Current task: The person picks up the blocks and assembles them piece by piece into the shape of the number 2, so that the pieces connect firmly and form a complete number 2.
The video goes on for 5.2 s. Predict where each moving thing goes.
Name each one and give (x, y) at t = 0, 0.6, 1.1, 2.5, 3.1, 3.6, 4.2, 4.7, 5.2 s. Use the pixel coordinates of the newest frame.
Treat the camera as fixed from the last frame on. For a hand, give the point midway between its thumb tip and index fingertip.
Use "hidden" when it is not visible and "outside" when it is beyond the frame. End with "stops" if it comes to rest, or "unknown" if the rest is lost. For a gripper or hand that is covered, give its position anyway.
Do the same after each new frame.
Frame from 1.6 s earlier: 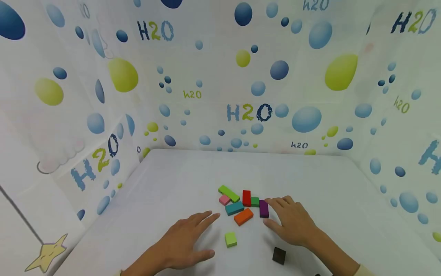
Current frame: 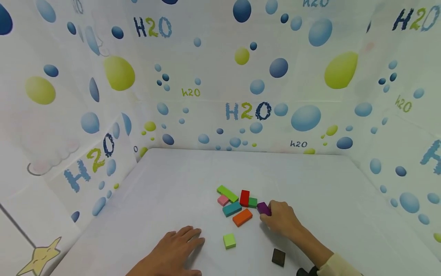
purple rectangular block: (265, 209) (254, 222) (249, 238) (250, 248) stops
left hand: (199, 258) (199, 256) (199, 255) (199, 255) (202, 249) (216, 238) (228, 205) (228, 190) (223, 193)
right hand: (261, 215) (248, 225) (244, 241) (245, 250) (246, 249) (248, 250) (257, 252) (261, 254) (267, 254)

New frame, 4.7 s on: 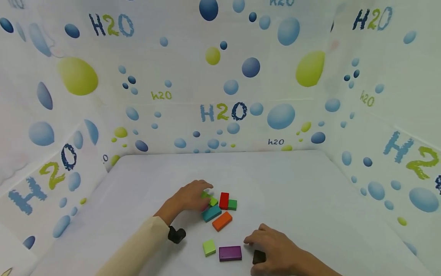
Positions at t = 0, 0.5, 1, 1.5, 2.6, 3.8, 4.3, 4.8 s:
long lime green block: (208, 199) (209, 198) (208, 199) (188, 200) (178, 235) (196, 260) (198, 256) (202, 255)
dark brown square block: (259, 257) (259, 257) (259, 255) (253, 243) (246, 217) stops
left hand: (206, 194) (202, 197) (199, 199) (177, 199) (167, 236) (183, 264) (187, 259) (192, 258)
right hand: (241, 257) (247, 257) (248, 256) (241, 244) (235, 219) (242, 223) (234, 228) (233, 228)

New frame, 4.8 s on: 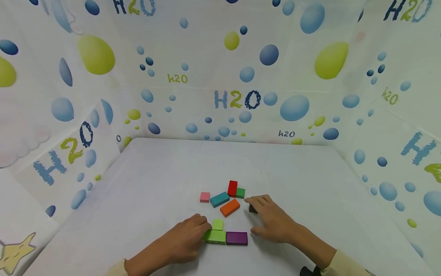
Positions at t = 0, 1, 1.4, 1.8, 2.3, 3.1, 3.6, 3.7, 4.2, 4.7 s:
small lime green square block: (218, 225) (218, 225) (218, 225) (218, 225) (218, 224) (218, 224) (209, 218) (206, 217) (198, 212) (194, 206)
orange rectangular block: (230, 208) (230, 208) (230, 208) (229, 208) (230, 207) (233, 206) (229, 208) (229, 208) (224, 212) (219, 213)
left hand: (200, 238) (203, 240) (205, 227) (209, 217) (215, 224) (216, 223) (206, 217) (203, 216) (196, 210) (191, 205)
right hand: (242, 214) (235, 211) (228, 208) (227, 207) (227, 206) (231, 205) (228, 207) (227, 207) (222, 210) (219, 211)

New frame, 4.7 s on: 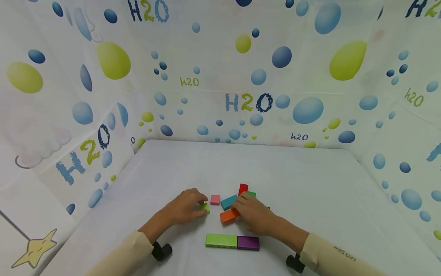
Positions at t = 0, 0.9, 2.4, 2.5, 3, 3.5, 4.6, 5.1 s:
orange rectangular block: (229, 216) (222, 224) stops
left hand: (202, 207) (199, 200) (214, 242) stops
right hand: (230, 214) (220, 224) (219, 224) (218, 224) (218, 212) (225, 196) (228, 201) (228, 201)

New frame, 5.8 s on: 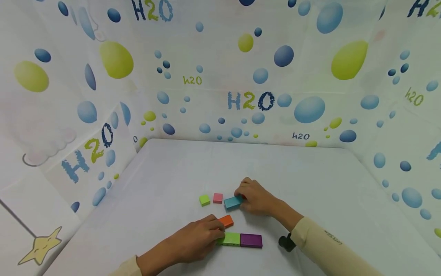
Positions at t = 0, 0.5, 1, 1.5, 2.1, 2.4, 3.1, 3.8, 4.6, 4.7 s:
teal rectangular block: (234, 202) (235, 206) (237, 210) (238, 213) stops
right hand: (232, 200) (234, 205) (236, 208) (236, 211) (237, 213) (237, 214) (240, 206) (255, 205) (263, 209) (262, 208)

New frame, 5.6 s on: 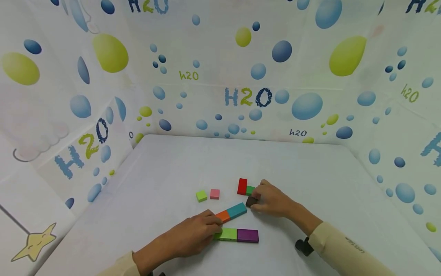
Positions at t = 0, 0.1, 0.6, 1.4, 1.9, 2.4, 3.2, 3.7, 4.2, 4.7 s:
right hand: (247, 203) (247, 203) (244, 203) (245, 206) (245, 195) (246, 189) (245, 192) stops

